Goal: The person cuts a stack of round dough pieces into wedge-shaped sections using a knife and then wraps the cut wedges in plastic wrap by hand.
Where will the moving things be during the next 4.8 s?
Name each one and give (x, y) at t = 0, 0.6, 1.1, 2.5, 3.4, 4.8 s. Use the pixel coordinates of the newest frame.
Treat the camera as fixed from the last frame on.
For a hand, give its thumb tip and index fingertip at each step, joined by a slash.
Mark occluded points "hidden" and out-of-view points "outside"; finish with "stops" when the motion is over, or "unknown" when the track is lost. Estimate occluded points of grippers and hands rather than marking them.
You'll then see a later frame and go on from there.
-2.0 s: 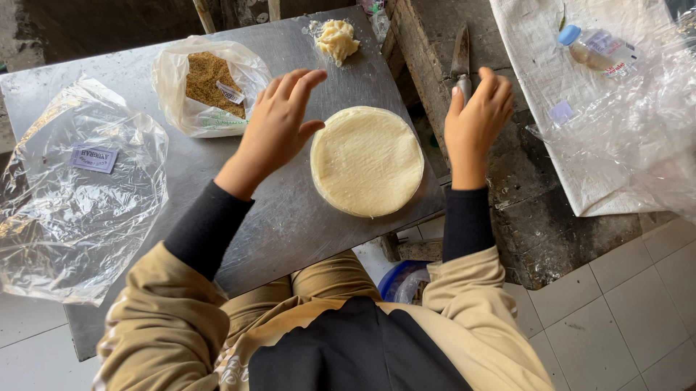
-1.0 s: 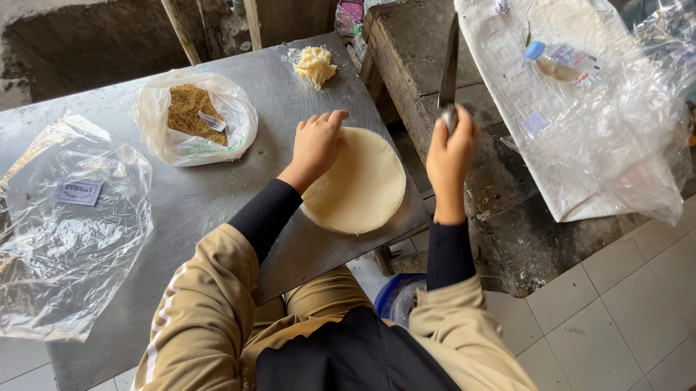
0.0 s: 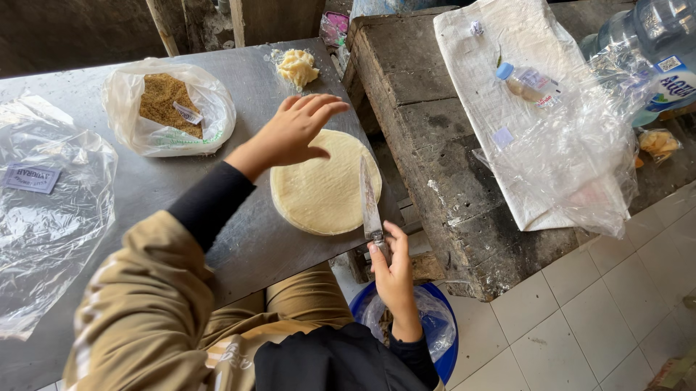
knife with metal handle: (371, 212) (333, 192) (331, 182) (329, 166) (328, 161) (328, 173)
left hand: (328, 160)/(348, 106) (288, 195)/(359, 176) (282, 190)/(358, 170) (284, 184)/(356, 162) stops
right hand: (373, 245)/(384, 223) (332, 210)/(337, 177) (331, 216)/(336, 185) (332, 201)/(335, 169) (325, 191)/(329, 157) (332, 211)/(335, 178)

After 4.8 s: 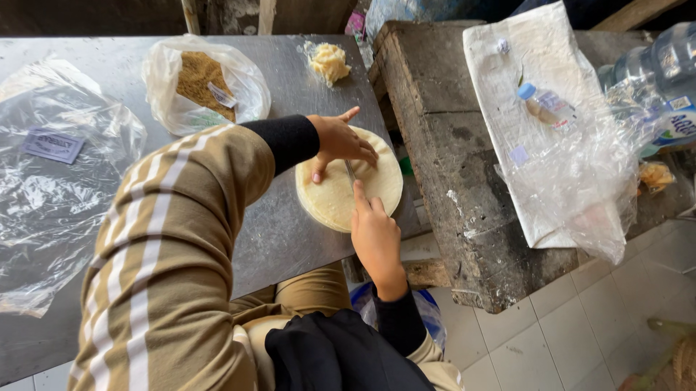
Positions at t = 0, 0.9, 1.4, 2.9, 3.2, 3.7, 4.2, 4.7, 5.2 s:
knife with metal handle: (352, 175) (356, 190) (360, 208) (365, 204) (355, 186) (353, 180) (368, 209) (393, 257) (367, 202)
right hand: (353, 213)/(358, 181) (359, 235)/(364, 201) (363, 252)/(368, 219) (372, 238)/(376, 207) (359, 213)/(362, 183) (357, 219)/(361, 186) (379, 256)/(380, 222) (415, 302)/(408, 266) (380, 238)/(381, 206)

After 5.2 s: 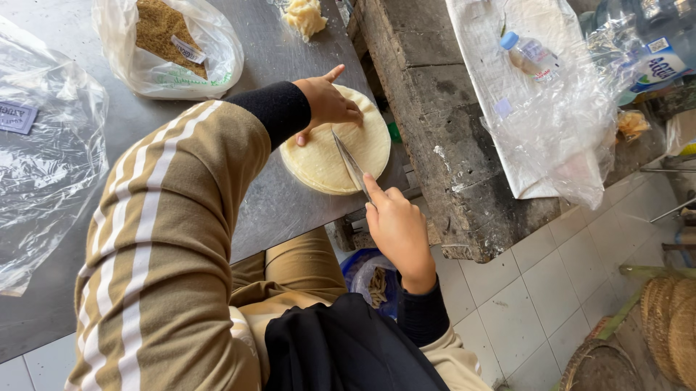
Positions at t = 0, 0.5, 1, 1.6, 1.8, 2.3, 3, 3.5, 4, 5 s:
knife with metal handle: (353, 169) (349, 162) (382, 222) (465, 130) (468, 151) stops
left hand: (292, 150)/(361, 127) (289, 148)/(360, 128) (291, 149)/(363, 124) (283, 146)/(364, 118) (284, 148)/(366, 119) (287, 151)/(364, 121) (286, 150)/(366, 117) (292, 149)/(361, 117) (314, 122)/(322, 67) (313, 95)/(301, 76)
right hand: (369, 205)/(367, 173) (364, 187)/(360, 156) (407, 260)/(398, 226) (464, 158)/(485, 130) (400, 149)/(399, 142) (354, 145)/(375, 124) (355, 148)/(384, 127) (313, 154)/(355, 128) (314, 153)/(357, 129) (351, 107)/(357, 85)

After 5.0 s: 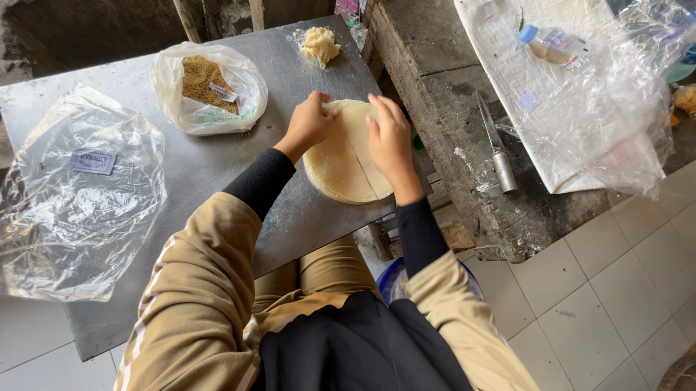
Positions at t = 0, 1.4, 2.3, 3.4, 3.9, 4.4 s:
stack of pale dough sheets: (353, 152) (352, 168) (369, 169) (369, 149) (353, 144) (378, 138)
left hand: (337, 112)/(325, 98) (333, 121)/(311, 104) (340, 137)/(322, 115) (330, 132)/(322, 112) (330, 136)/(310, 92) (334, 141)/(305, 83)
right hand: (369, 117)/(373, 96) (345, 107)/(348, 108) (350, 110)/(352, 106) (342, 107)/(336, 100) (346, 87)/(337, 77) (324, 137)/(324, 126)

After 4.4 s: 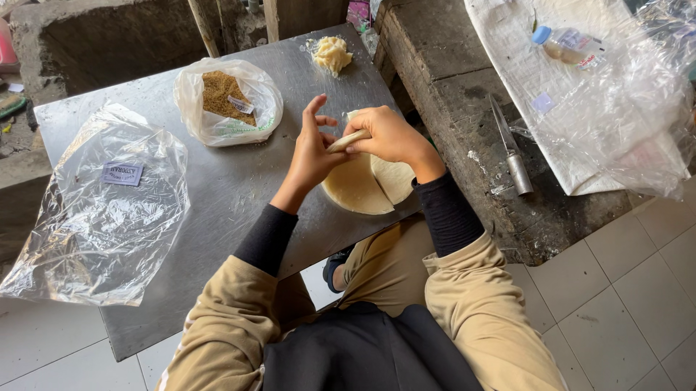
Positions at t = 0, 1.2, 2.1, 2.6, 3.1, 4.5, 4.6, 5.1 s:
stack of pale dough sheets: (391, 174) (391, 174) (391, 174) (386, 147) (393, 147) stops
half-round stack of dough sheets: (351, 176) (361, 198) (375, 200) (364, 237) (344, 227) (340, 210) (334, 206) (324, 205)
left hand: (356, 155)/(328, 101) (367, 214)/(356, 198) (378, 208)/(365, 177) (351, 242)/(352, 208) (340, 232)/(332, 195) (344, 224)/(329, 191) (331, 221)/(321, 195) (300, 223)/(290, 204)
right hand: (348, 152)/(347, 141) (359, 181)/(355, 172) (386, 157)/(383, 155) (378, 161)/(380, 161) (407, 228)/(357, 214) (361, 200)/(353, 191) (362, 194)/(354, 187) (358, 194)/(355, 190)

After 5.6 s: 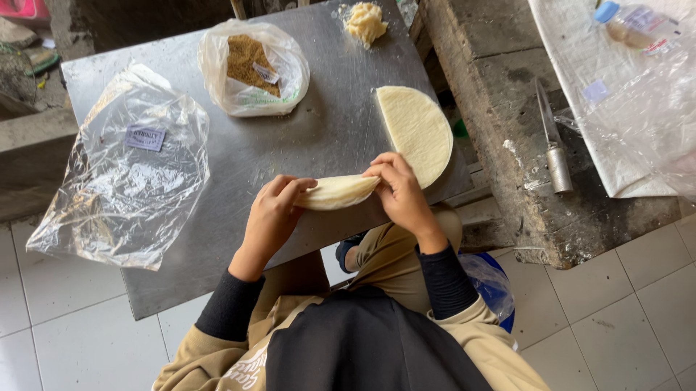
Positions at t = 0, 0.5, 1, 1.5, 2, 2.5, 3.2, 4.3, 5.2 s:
stack of pale dough sheets: (416, 133) (416, 133) (416, 133) (416, 133) (416, 133) (417, 119) (419, 123) (382, 144) (395, 137)
half-round stack of dough sheets: (337, 192) (387, 131) (423, 126) (423, 126) (422, 128) (422, 131) (420, 133) (379, 144) (390, 140)
left hand: (297, 205)/(312, 183) (365, 110)/(368, 96) (428, 93)/(437, 76) (424, 98)/(434, 81) (421, 101)/(433, 82) (424, 104)/(429, 74) (411, 113)/(430, 99) (358, 154)/(342, 119) (367, 187)/(358, 114)
right hand: (377, 183)/(366, 174) (424, 150)/(425, 140) (443, 153)/(458, 144) (437, 155)/(457, 143) (434, 156)/(456, 143) (439, 155)/(462, 147) (425, 149)/(451, 138) (404, 132)/(409, 120) (424, 161)/(420, 120)

